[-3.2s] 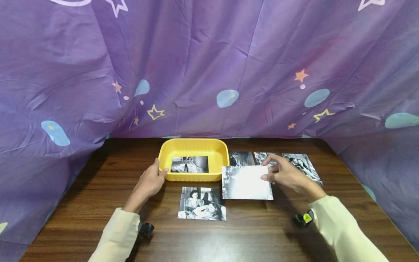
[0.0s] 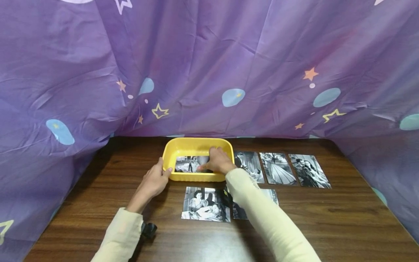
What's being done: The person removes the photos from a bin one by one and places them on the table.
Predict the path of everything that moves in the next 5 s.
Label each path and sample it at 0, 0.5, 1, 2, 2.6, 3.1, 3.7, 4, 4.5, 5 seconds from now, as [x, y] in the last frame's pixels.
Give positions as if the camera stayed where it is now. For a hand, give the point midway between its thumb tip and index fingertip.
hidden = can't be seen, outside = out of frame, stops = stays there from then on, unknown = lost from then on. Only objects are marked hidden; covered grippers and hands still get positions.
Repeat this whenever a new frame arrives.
black-and-white photo: [194, 164] [194, 164] [195, 162] [207, 152] [247, 152] [289, 174] [310, 204] [308, 207] stops
right hand: [210, 165] [211, 163] [214, 157] [228, 142] [269, 142] [310, 164] [328, 192] [325, 197] stops

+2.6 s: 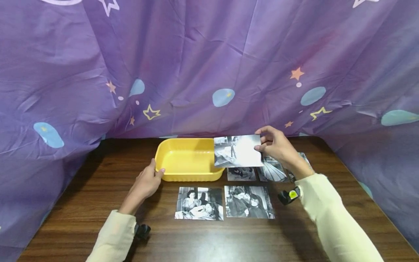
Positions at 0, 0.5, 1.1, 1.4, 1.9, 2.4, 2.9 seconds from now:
black-and-white photo: [238, 151] [279, 171] [299, 200] [298, 202] stops
right hand: [259, 141] [298, 160] [317, 187] [313, 192] stops

